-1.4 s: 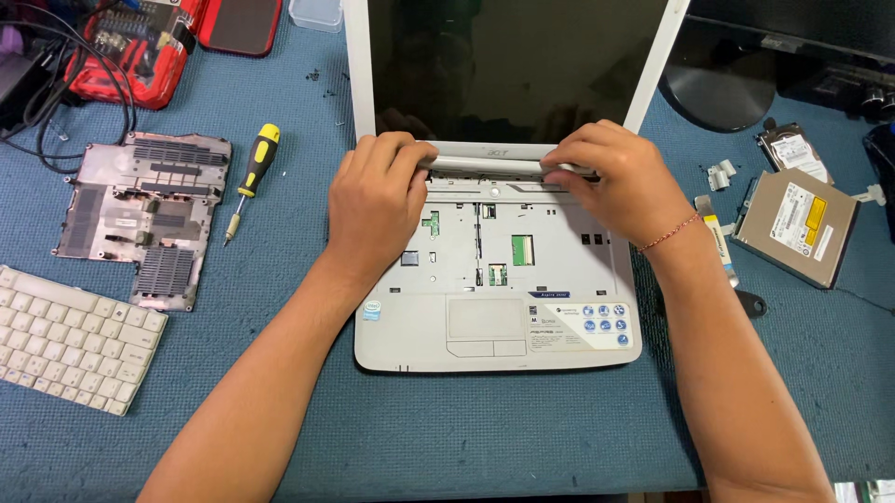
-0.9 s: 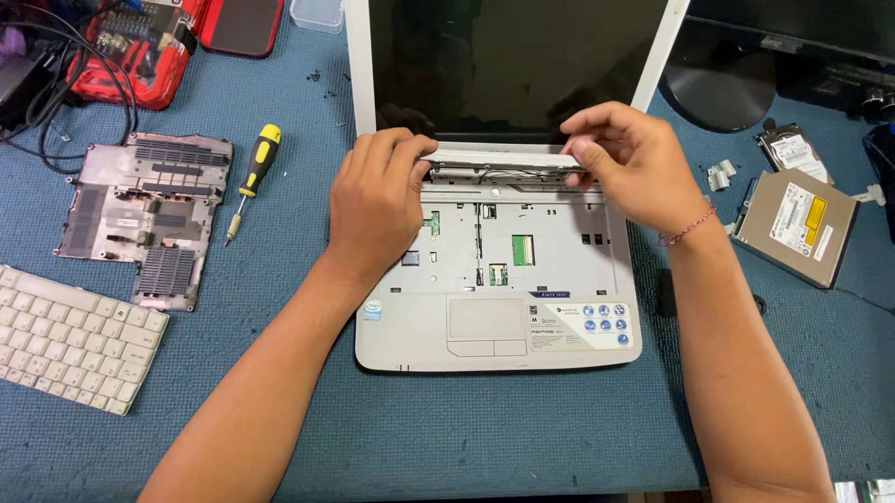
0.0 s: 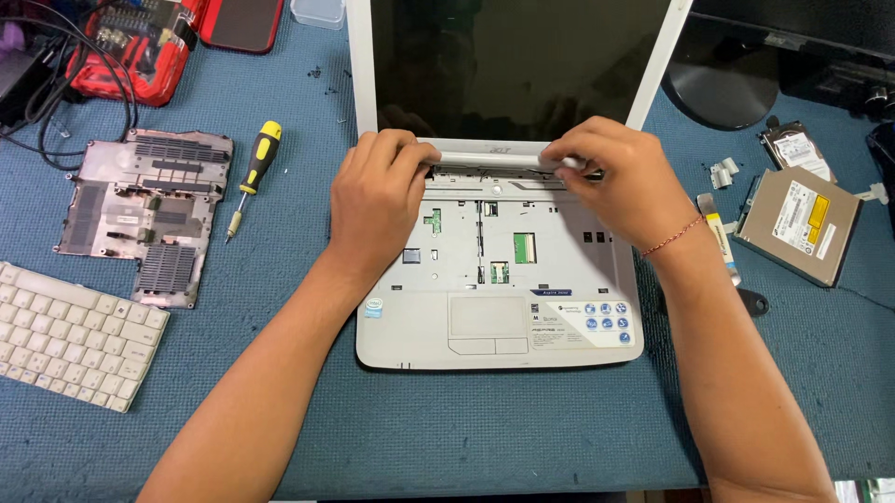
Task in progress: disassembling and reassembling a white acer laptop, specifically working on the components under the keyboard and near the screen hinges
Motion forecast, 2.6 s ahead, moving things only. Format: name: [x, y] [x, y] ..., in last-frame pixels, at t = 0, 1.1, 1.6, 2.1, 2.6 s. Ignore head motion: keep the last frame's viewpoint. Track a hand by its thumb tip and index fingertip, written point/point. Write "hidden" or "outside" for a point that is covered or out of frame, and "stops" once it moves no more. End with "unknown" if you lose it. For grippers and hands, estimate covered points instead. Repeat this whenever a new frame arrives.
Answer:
long white hinge cover strip: [496, 162] [616, 80] [733, 42] [742, 63] [732, 100]
left hand: [420, 162]/[431, 160] [382, 103]/[337, 52] [340, 29]/[369, 50] [335, 84]/[367, 74] [351, 137]/[368, 109]
right hand: [563, 172]/[549, 154] [644, 135]/[635, 117] [642, 114]/[664, 113] [650, 129]/[677, 137] [634, 151]/[669, 153]

